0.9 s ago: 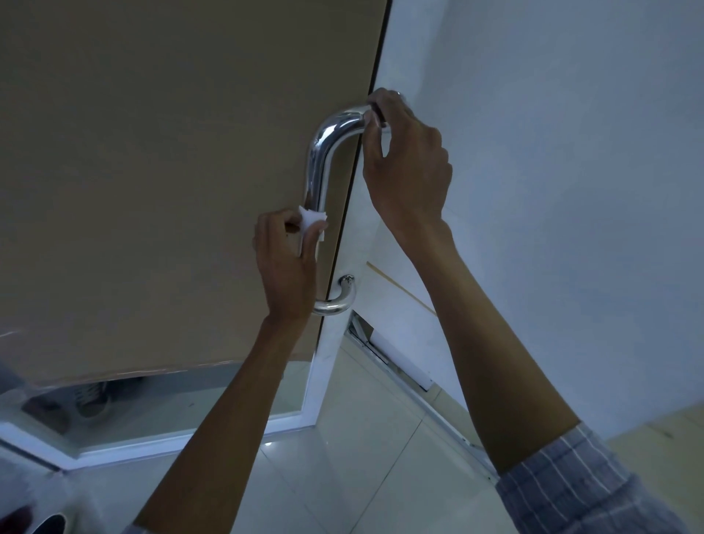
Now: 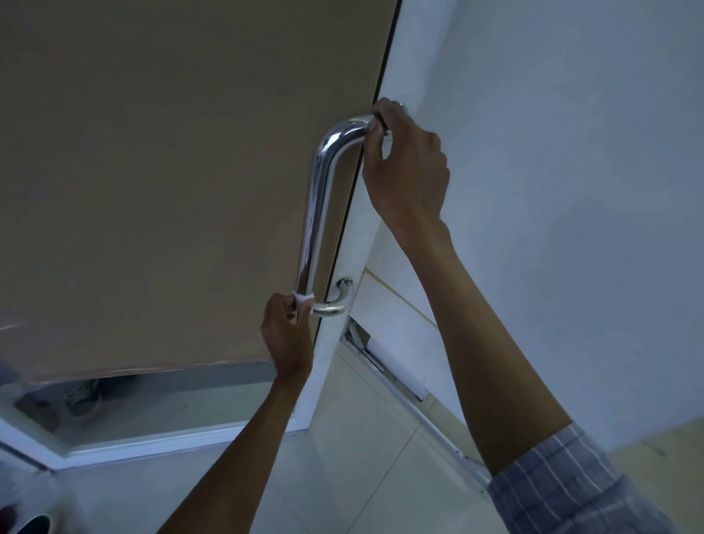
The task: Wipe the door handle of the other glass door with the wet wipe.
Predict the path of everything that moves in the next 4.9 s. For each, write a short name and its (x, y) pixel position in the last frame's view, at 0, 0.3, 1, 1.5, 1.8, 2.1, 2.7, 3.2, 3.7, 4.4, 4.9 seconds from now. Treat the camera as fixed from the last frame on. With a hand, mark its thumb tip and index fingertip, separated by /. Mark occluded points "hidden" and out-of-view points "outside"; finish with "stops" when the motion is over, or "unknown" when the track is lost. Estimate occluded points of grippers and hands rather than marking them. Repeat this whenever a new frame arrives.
white wet wipe: (303, 299) (314, 309) (336, 343) (281, 309) (283, 297) (293, 276) (301, 202) (369, 111) hidden hidden hidden
left hand: (311, 298)/(300, 307) (323, 305)/(316, 321) (344, 331)/(340, 330) (273, 311)/(278, 309) (293, 300)/(292, 297) (291, 280)/(300, 277) (303, 199)/(316, 216) (373, 132)/(375, 129) (400, 138)/(399, 140) (329, 239)/(323, 238) (320, 304)/(315, 313)
right hand: (385, 121)/(382, 111) (388, 124)/(382, 112) (387, 124)/(381, 112) (388, 129)/(383, 112) (390, 128)/(382, 113) (387, 130)/(382, 113) (388, 133)/(378, 116) (425, 126)/(425, 83) (457, 158)/(458, 119) (432, 175)/(428, 134) (449, 207)/(445, 167)

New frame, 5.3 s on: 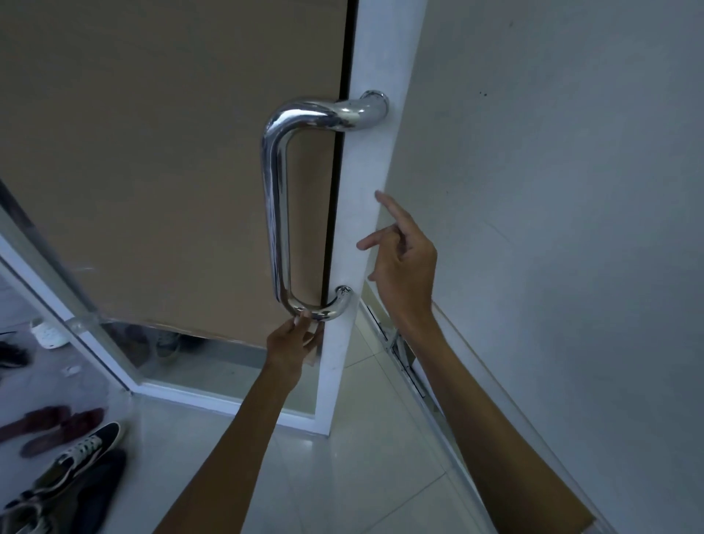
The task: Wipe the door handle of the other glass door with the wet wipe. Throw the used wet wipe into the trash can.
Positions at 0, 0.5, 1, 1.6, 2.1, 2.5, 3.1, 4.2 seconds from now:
white wet wipe: hidden (322, 311) (328, 303) (334, 295) (421, 262) (430, 212) (374, 169) (294, 150)
left hand: (313, 313)/(316, 321) (319, 319)/(326, 315) (310, 328)/(310, 318) (319, 323)/(317, 315) (414, 287)/(411, 291) (417, 223)/(409, 220) (363, 175)/(356, 172) (284, 153)/(273, 150)
right hand: (395, 235)/(386, 194) (319, 316)/(322, 311) (316, 308)/(309, 307) (354, 311)/(340, 299) (429, 265)/(426, 264) (439, 215)/(435, 211) (380, 171)/(377, 169) (297, 149)/(291, 149)

